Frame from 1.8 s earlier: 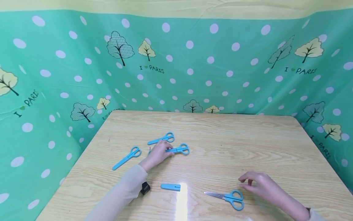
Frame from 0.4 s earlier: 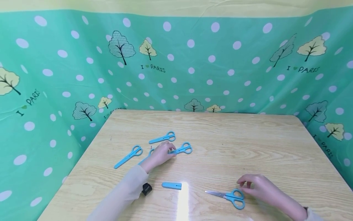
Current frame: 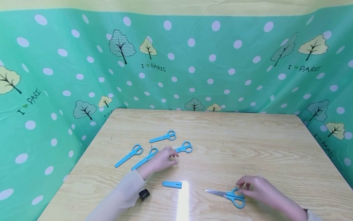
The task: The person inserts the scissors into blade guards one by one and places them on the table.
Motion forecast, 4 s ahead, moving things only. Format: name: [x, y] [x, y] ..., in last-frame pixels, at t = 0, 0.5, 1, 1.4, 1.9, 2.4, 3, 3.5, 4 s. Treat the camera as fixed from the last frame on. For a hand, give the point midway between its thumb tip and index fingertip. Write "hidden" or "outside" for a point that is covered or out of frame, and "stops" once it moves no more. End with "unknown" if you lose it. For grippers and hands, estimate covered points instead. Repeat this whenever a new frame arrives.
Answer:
blue blade guard: [172, 184] [172, 184] [172, 184] [174, 185] [174, 185] [174, 184] [174, 185] [176, 184] [178, 177]
blue-handled scissors: [227, 195] [227, 195] [227, 195] [228, 196] [228, 196] [228, 196] [227, 195] [227, 190] [225, 182]
left hand: [176, 161] [179, 174] [177, 183] [176, 186] [175, 188] [175, 188] [175, 189] [176, 188] [179, 181]
right hand: [237, 191] [235, 196] [234, 200] [235, 201] [235, 202] [235, 202] [235, 200] [233, 196] [233, 188]

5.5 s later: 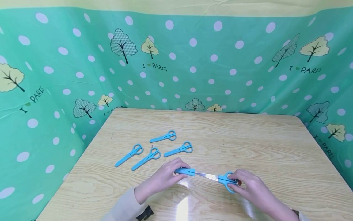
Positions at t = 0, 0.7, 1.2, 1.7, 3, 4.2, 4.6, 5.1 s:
blue blade guard: [186, 171] [186, 171] [190, 173] [193, 174] [196, 174] [194, 174] [197, 174] [197, 175]
blue-handled scissors: [220, 179] [219, 179] [218, 178] [215, 178] [212, 176] [211, 175] stops
left hand: [187, 175] [187, 175] [192, 176] [195, 178] [197, 178] [197, 178] [200, 178] [200, 179]
right hand: [227, 185] [227, 185] [225, 185] [223, 184] [219, 182] stops

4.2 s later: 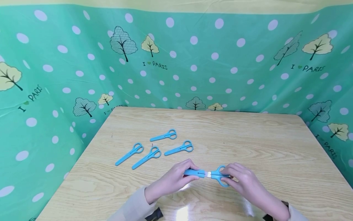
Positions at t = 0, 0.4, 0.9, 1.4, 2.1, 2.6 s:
blue blade guard: [195, 173] [197, 173] [197, 175] [198, 176] [197, 178] [187, 172]
blue-handled scissors: [211, 175] [209, 175] [209, 175] [209, 176] [208, 178] [198, 171]

